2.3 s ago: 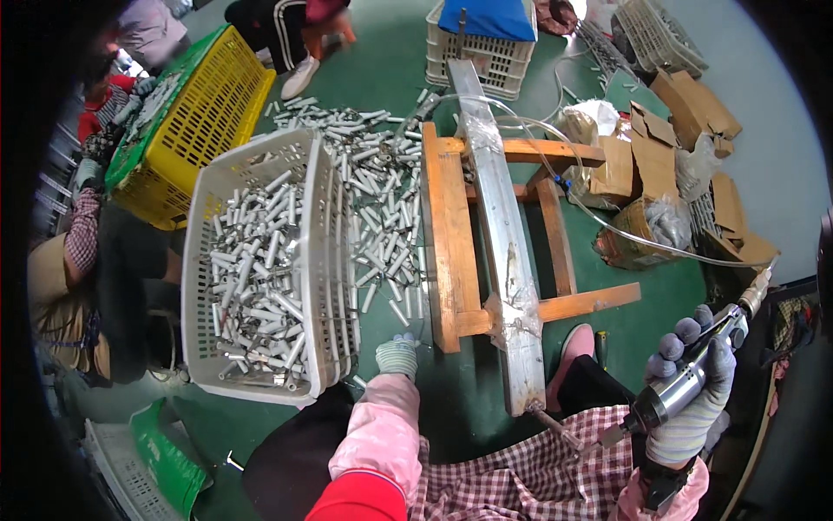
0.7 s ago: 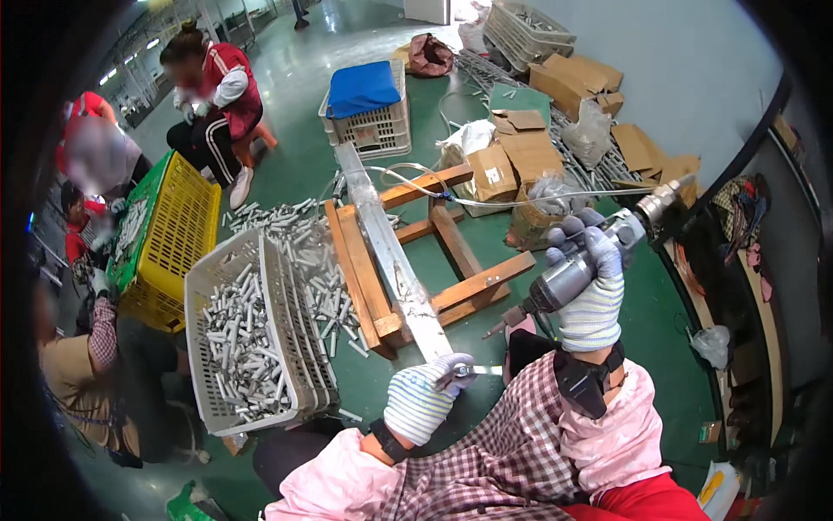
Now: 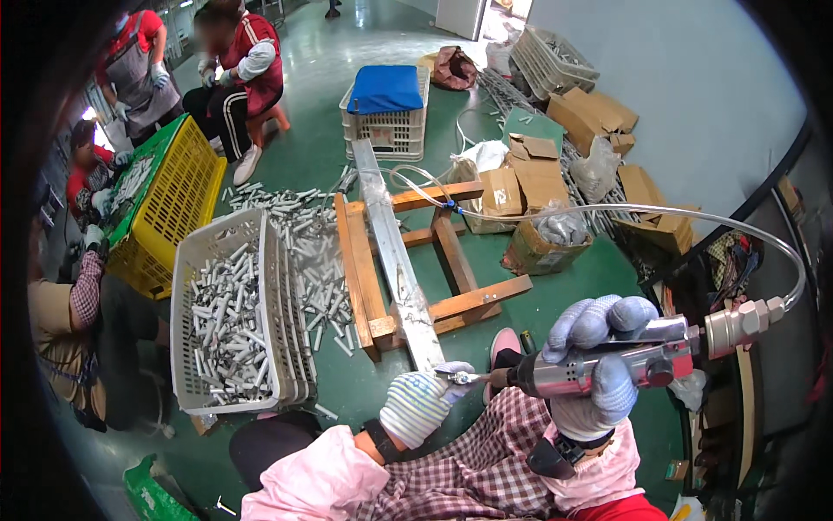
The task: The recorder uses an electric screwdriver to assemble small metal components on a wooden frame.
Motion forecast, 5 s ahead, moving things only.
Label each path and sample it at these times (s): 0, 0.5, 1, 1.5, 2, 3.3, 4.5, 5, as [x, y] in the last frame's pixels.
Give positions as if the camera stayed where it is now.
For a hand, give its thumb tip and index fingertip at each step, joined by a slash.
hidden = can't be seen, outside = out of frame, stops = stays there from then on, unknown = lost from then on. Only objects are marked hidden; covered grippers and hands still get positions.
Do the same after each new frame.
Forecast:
silver pneumatic screwdriver with air hose: [609, 367] [600, 357] [580, 377] [561, 374] [562, 364] [598, 290] [586, 290] [588, 295]
small metal lever component: [458, 378] [458, 376] [462, 378] [464, 374] [465, 374] [479, 366] [471, 367] [476, 379]
left hand: [461, 386]/[463, 372] [468, 383]/[466, 368] [464, 385]/[459, 378] [466, 384]/[463, 376] [464, 386]/[462, 376] [478, 383]/[491, 346] [480, 373]/[481, 334] [469, 380]/[469, 328]
right hand: [608, 381]/[624, 307] [580, 370]/[601, 304] [516, 398]/[553, 342] [494, 389]/[528, 346] [502, 376]/[538, 317] [612, 264]/[604, 245] [607, 261]/[593, 244] [610, 263]/[599, 249]

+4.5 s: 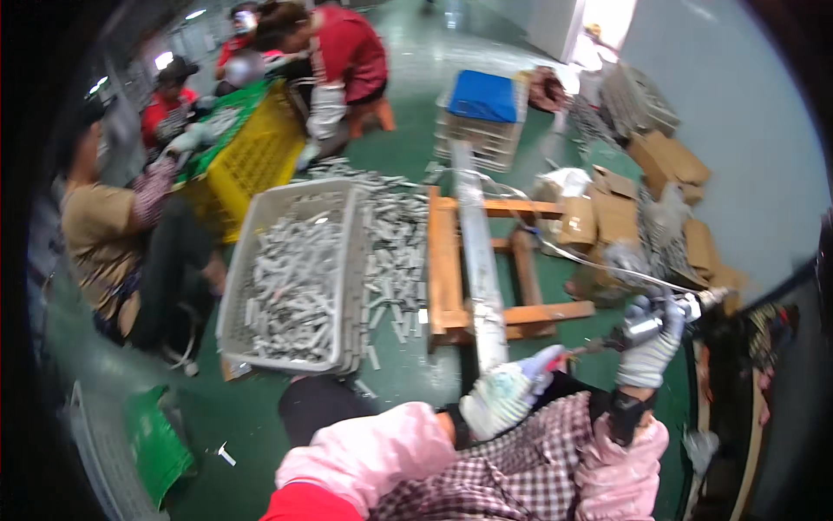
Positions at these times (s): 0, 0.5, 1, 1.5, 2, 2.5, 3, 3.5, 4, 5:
silver pneumatic screwdriver with air hose: [651, 324] [653, 328] [663, 361] [646, 363] [630, 351] [633, 360] [680, 343] [651, 327] [643, 325] [616, 315]
small metal lever component: [540, 371] [543, 383] [534, 381] [533, 383] [534, 380] [539, 382] [540, 377] [523, 334] [444, 281] hidden
left hand: [546, 379]/[557, 343] [534, 383]/[550, 334] [532, 385]/[540, 363] [531, 386]/[537, 368] [533, 387]/[538, 371] [526, 385]/[534, 380] [545, 388]/[550, 365] [535, 347]/[540, 330] [473, 291]/[467, 271] [265, 212]/[265, 203]
right hand: [674, 302]/[665, 285] [677, 303]/[669, 290] [665, 359]/[683, 314] [625, 365]/[651, 316] [588, 350]/[614, 309] [587, 359]/[610, 324] [698, 327]/[704, 297] [669, 305]/[663, 290] [659, 302]/[656, 289] [634, 288]/[626, 274]

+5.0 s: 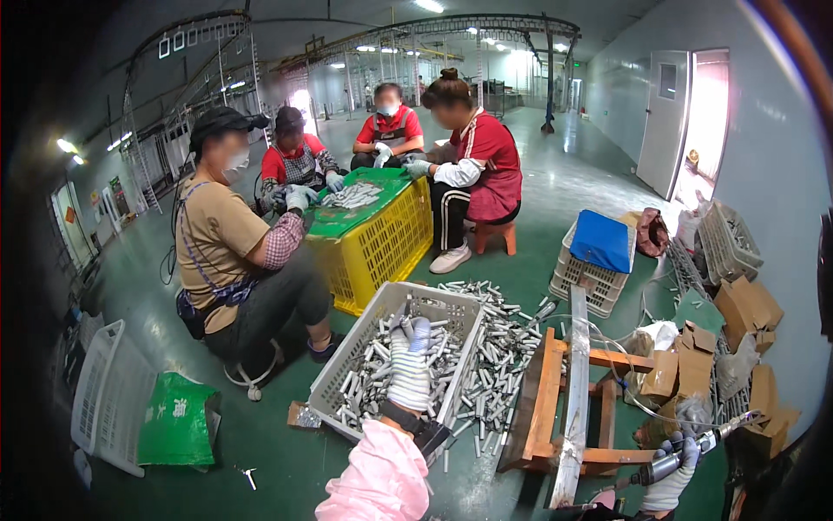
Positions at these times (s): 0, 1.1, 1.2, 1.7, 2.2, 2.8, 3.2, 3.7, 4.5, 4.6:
silver pneumatic screwdriver with air hose: [674, 460] [672, 459] [671, 460] [671, 460] [678, 467] [674, 462] [669, 470] [668, 471] [690, 473] [689, 473]
left hand: [419, 320]/[416, 310] [381, 324]/[405, 322] [367, 329]/[407, 328] [371, 327]/[408, 331] [443, 379]/[444, 382] [473, 515]/[462, 503] [458, 520]/[447, 511] [459, 466]/[438, 463] [555, 470]/[552, 467] [566, 479]/[563, 477]
right hand: [693, 438]/[690, 427] [691, 440]/[686, 430] [691, 439]/[685, 431] [691, 439]/[684, 434] [685, 436]/[678, 432] [693, 440]/[684, 434] [692, 447]/[685, 439] [694, 445]/[684, 437] [707, 454]/[706, 443] [707, 454]/[707, 443]

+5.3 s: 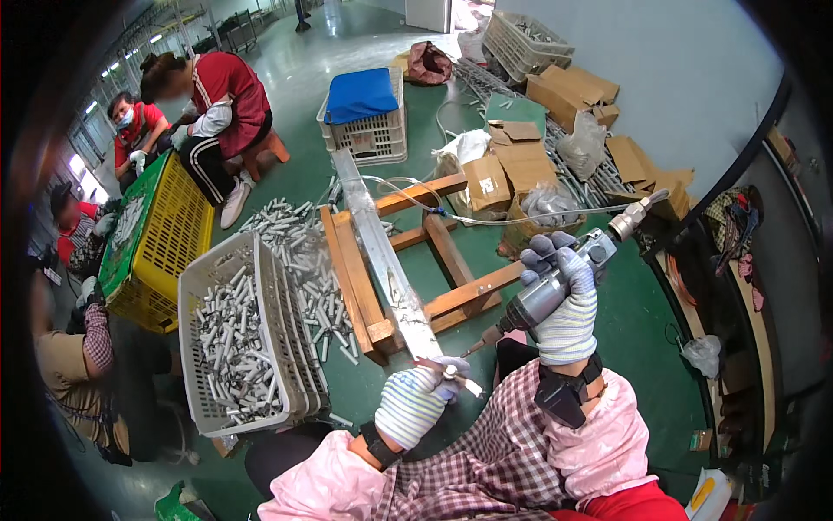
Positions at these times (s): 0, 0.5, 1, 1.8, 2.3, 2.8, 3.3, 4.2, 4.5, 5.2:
silver pneumatic screwdriver with air hose: [554, 281] [586, 316] [541, 347] [525, 355] [505, 366] [491, 387] [592, 268] [554, 274] [533, 277] [529, 291]
small metal lever component: [452, 373] [454, 375] [457, 373] [458, 373] [460, 376] [460, 374] [461, 372] [342, 343] hidden hidden
left hand: [457, 380]/[462, 370] [458, 382]/[460, 367] [456, 379]/[447, 377] [459, 384]/[456, 371] [456, 381]/[456, 374] [451, 377]/[458, 368] [469, 377]/[462, 359] [318, 321]/[333, 321] [260, 349]/[277, 346] [362, 357]/[345, 358]
right hand: [566, 252]/[561, 236] [580, 313]/[591, 235] [498, 359]/[533, 275] [459, 373]/[479, 317] [442, 389]/[465, 325] [444, 401]/[473, 343] [618, 229]/[610, 197] [569, 237]/[549, 230] [549, 231]/[531, 224] [543, 236]/[521, 227]

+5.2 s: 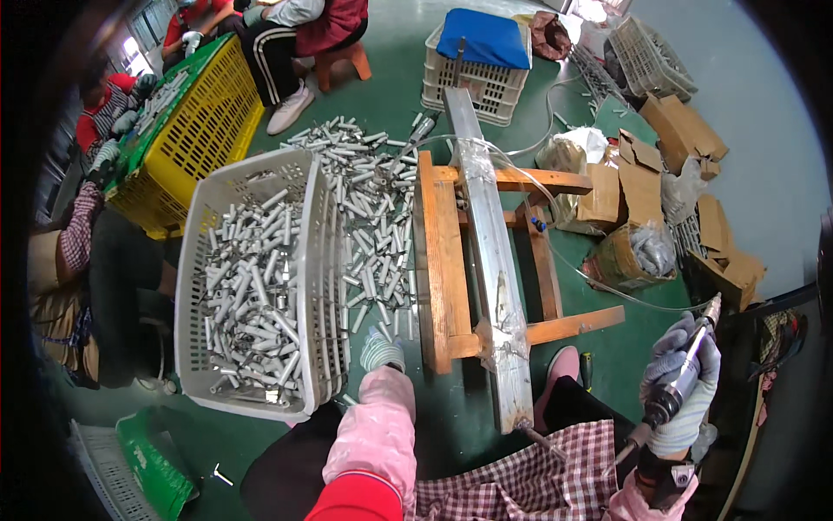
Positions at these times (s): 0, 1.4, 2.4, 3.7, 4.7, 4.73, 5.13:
silver pneumatic screwdriver with air hose: [674, 388] [673, 384] [704, 383] outside stops
small metal lever component: hidden hidden [543, 444] [559, 446] [568, 449] stops
left hand: [396, 337]/[375, 331] [376, 375]/[357, 370] [554, 451]/[560, 442] [549, 453]/[556, 441] [571, 465]/[582, 435] stops
right hand: [712, 339]/[696, 316] [709, 347]/[694, 328] [736, 358]/[728, 335] outside/[739, 504] outside/[762, 475] unknown

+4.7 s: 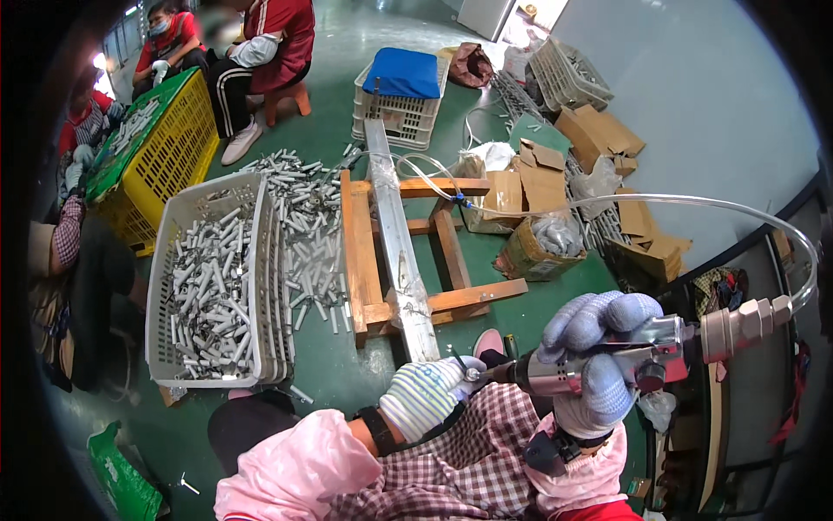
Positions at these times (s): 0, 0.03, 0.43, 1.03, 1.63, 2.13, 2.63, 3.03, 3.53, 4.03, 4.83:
silver pneumatic screwdriver with air hose: [604, 362] [605, 362] [600, 362] [587, 366] [573, 359] [634, 350] [632, 329] [612, 372] [595, 363] [592, 375] [577, 369]
right hand: [592, 377]/[622, 311] [594, 378]/[624, 312] [581, 376]/[611, 314] [538, 373]/[581, 305] [522, 372]/[549, 309] [632, 359]/[651, 288] [664, 320]/[659, 272] [590, 389]/[616, 330] [566, 381]/[594, 322] [560, 388]/[599, 332] [519, 373]/[551, 331]

